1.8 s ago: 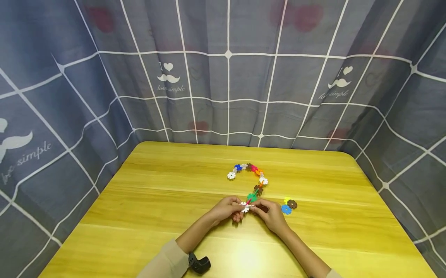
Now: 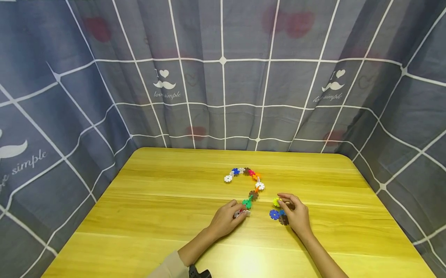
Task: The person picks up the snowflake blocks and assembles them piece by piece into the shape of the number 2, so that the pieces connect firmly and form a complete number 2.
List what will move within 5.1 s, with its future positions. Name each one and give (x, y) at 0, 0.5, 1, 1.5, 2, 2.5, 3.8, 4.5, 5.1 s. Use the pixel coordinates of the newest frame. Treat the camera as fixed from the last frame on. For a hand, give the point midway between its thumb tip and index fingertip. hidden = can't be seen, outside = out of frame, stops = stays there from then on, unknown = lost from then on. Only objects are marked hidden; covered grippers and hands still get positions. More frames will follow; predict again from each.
yellow snowflake block: (277, 202) (257, 206) (252, 206) (250, 210) (250, 210) (250, 211) (247, 205) stops
brown snowflake block: (284, 220) (284, 220) (284, 220) (284, 220) (284, 220) (284, 220) (285, 220) (256, 207) (254, 207)
right hand: (278, 200) (259, 206) (254, 205) (251, 209) (250, 208) (249, 210) (281, 223) (257, 208) (256, 210)

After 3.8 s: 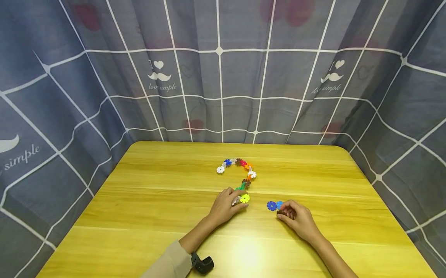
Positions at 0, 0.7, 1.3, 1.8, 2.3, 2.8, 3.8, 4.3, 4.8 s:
brown snowflake block: (282, 213) (253, 200) (251, 201) (250, 203) stops
dark blue snowflake block: (272, 205) (272, 205) (272, 205) (272, 205) (272, 205) (272, 205) (257, 201) (253, 203) (253, 204)
right hand: (278, 216) (254, 201) (253, 203) (251, 205) (249, 205) (278, 206) (257, 200) (252, 201) (252, 203)

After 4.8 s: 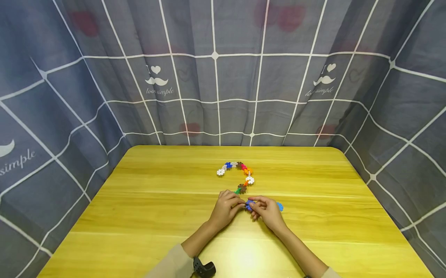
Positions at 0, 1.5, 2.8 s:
light blue snowflake block: (280, 207) (262, 203) (255, 205)
right hand: (249, 204) (262, 204) (254, 208)

